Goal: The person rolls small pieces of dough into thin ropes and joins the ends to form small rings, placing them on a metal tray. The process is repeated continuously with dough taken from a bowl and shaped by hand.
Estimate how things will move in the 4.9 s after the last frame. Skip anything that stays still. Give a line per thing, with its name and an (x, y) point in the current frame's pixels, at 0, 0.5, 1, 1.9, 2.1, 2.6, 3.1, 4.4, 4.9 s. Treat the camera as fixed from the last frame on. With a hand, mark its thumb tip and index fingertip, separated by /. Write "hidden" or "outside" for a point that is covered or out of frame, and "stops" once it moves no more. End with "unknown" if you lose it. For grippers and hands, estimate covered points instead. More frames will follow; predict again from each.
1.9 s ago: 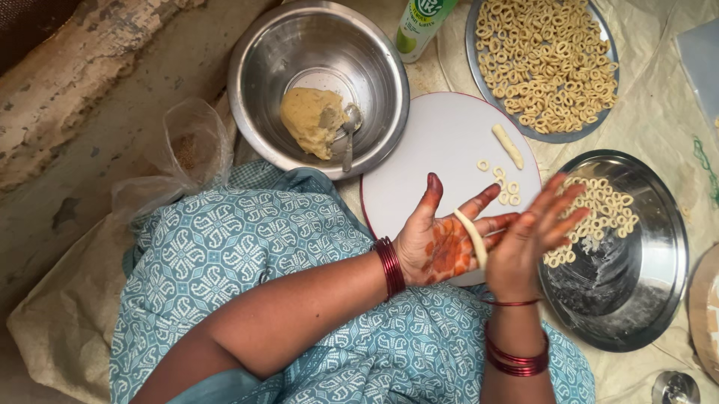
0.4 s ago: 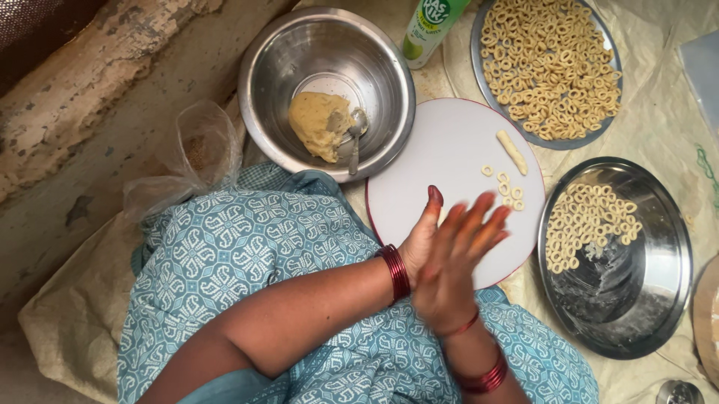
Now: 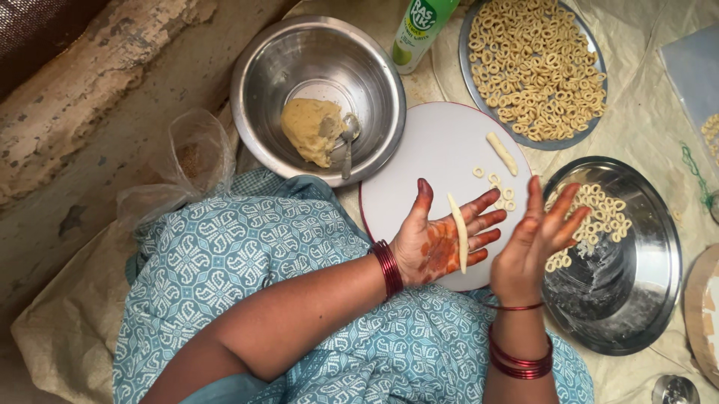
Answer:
dough piece (rope or ring): (461, 231) (419, 253) (443, 251) (457, 261) (458, 263) (460, 266) (462, 270) (442, 238) (467, 249)
left hand: (415, 178)/(496, 198) (427, 179)/(478, 187) (437, 190)/(488, 191) (460, 206)/(502, 234) (444, 191)/(490, 196) (445, 200)/(491, 197) (434, 199)/(502, 238) (421, 197)/(492, 195) (445, 202)/(516, 228)
right hand: (531, 224)/(534, 183) (420, 280)/(447, 227) (454, 254)/(488, 201) (484, 219)/(521, 179) (443, 245)/(469, 199) (441, 241)/(469, 194) (463, 243)/(466, 225) (465, 242)/(499, 197) (554, 223)/(583, 189)

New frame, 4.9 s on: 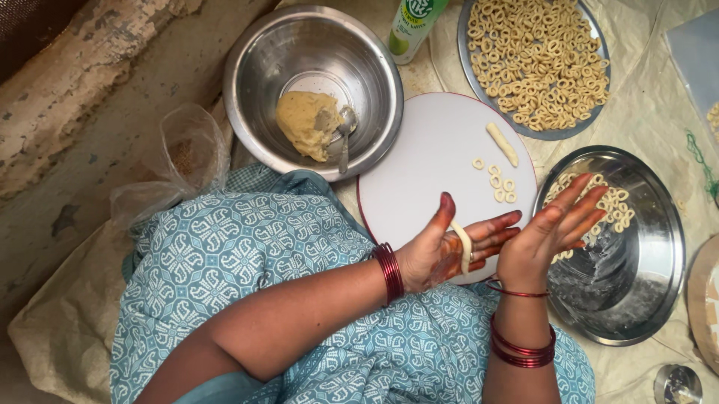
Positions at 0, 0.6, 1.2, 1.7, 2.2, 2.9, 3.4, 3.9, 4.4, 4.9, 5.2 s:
dough piece (rope or ring): (465, 245) (443, 248) (464, 244) (487, 219) (484, 223) (483, 211) (483, 211) (493, 213) (491, 218) (492, 214) (486, 214)
left hand: (442, 197)/(516, 222) (429, 190)/(493, 198) (455, 189)/(500, 241) (484, 236)/(501, 227) (486, 232)/(484, 237) (483, 220)/(494, 211) (482, 220)/(490, 203) (485, 218)/(487, 212) (481, 216)/(482, 214) (481, 221)/(487, 204) (477, 205)/(487, 206)
right hand: (554, 216)/(584, 181) (476, 231)/(507, 182) (465, 240)/(470, 219) (498, 238)/(511, 194) (492, 240)/(504, 218) (523, 223)/(520, 215) (534, 212)/(512, 200) (502, 218)/(502, 208) (477, 225)/(496, 205) (499, 220)/(496, 211) (498, 223)/(493, 211)

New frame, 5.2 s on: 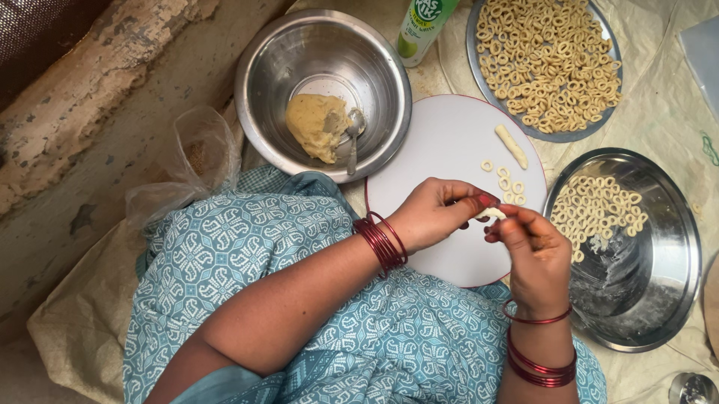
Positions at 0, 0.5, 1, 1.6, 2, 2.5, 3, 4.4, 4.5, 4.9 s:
dough piece (rope or ring): (492, 213) (501, 217) (498, 220) (506, 216) (503, 217) (530, 210) (501, 204) (481, 213) (477, 214) (492, 217)
left hand: (483, 204)/(493, 205) (490, 219)/(491, 211) (493, 230)/(496, 216) (491, 213)/(497, 226) (483, 195)/(491, 214) (480, 223)/(479, 216) (476, 187)/(481, 184) (485, 196)/(477, 200) (483, 194)/(481, 203) (495, 205)/(496, 229)
right hand: (504, 222)/(500, 209) (509, 225)/(512, 208) (516, 221)/(510, 209) (524, 222)/(513, 207) (503, 220)/(509, 210) (533, 213)/(533, 198) (501, 216)/(498, 195) (477, 221)/(493, 205) (472, 221)/(493, 211) (483, 225)/(502, 196)

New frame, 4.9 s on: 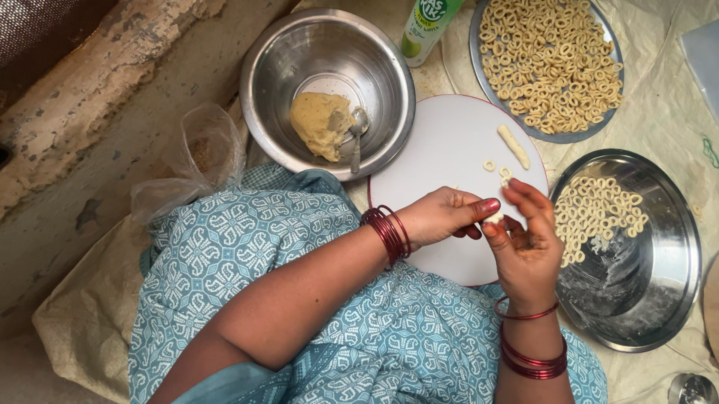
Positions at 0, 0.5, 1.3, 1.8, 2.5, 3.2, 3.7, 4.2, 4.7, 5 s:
dough piece (rope or ring): (493, 217) (495, 213) hidden hidden (463, 225) (452, 277) hidden hidden hidden (466, 255)
left hand: (495, 204)/(496, 229) (478, 179)/(493, 208) (420, 144)/(466, 140) (416, 148)/(458, 147) (430, 164)/(486, 172) (459, 195)/(515, 212) (446, 240)/(467, 177) (437, 189)/(481, 178) (436, 191)/(489, 192) (443, 178)/(527, 220)
right hand: (484, 225)/(503, 196) (490, 221)/(499, 198) (421, 284)/(442, 219) (408, 303)/(428, 236) (452, 236)/(490, 189) (493, 250)/(530, 200) (444, 268)/(467, 205) (448, 272)/(471, 213) (461, 233)/(490, 187) (538, 217)/(588, 180)

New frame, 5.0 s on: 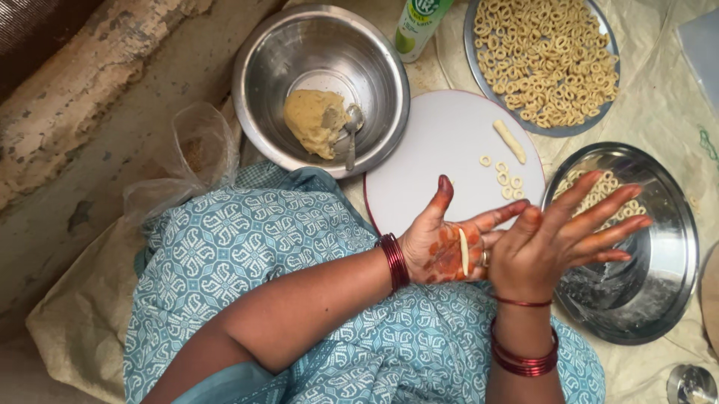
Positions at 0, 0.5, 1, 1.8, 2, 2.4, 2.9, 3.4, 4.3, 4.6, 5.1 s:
dough piece (rope or ring): (464, 251) (450, 240) (458, 244) (504, 211) (502, 213) (499, 216) (502, 212) stops
left hand: (440, 173)/(526, 215) (426, 180)/(464, 187) (432, 174)/(503, 198) (482, 205)/(485, 192) (484, 205)/(486, 196) (478, 207)/(489, 198) (484, 216)/(504, 191) (485, 216)/(493, 201) (480, 198)/(491, 206) (483, 211)/(486, 209) (476, 194)/(483, 212)
right hand: (537, 212)/(588, 173) (479, 207)/(519, 168) (530, 192)/(547, 166) (529, 211)/(517, 197) (524, 211)/(515, 198) (515, 213)/(508, 208) (501, 219)/(500, 205) (499, 219)/(512, 198) (502, 217)/(524, 197) (500, 218)/(521, 198) (508, 218)/(528, 195)

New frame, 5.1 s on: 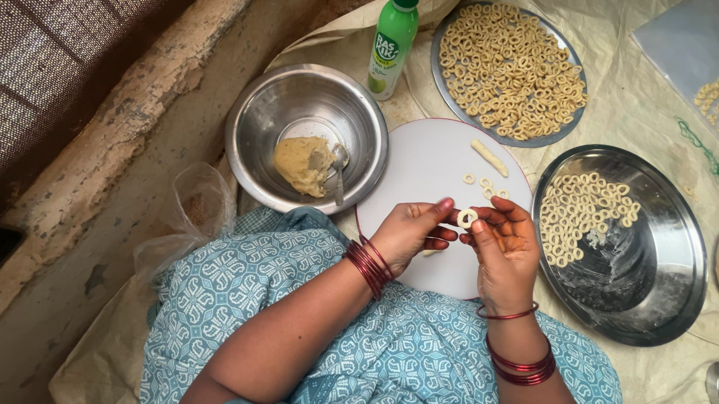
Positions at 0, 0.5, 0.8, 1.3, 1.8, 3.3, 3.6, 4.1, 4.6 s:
dough piece (rope or ring): (467, 219) (469, 216) (560, 171) (500, 222) (511, 218) stops
thin dough strand: hidden hidden hidden hidden hidden hidden (435, 211) (452, 208) (444, 205)
left hand: (449, 206)/(460, 222) (445, 201)/(462, 211) (426, 192)/(439, 194) (436, 199)/(445, 197) (436, 198)/(445, 194) (431, 206)/(427, 196) (440, 216)/(435, 210) (441, 209)/(440, 216) (430, 193)/(454, 211)
right hand: (479, 224)/(494, 200) (482, 224)/(495, 200) (571, 179)/(597, 164) (506, 222)/(512, 206) (512, 210)/(512, 201) (437, 224)/(435, 214) (451, 217)/(447, 204) (452, 215)/(447, 205) (445, 213)/(451, 203)

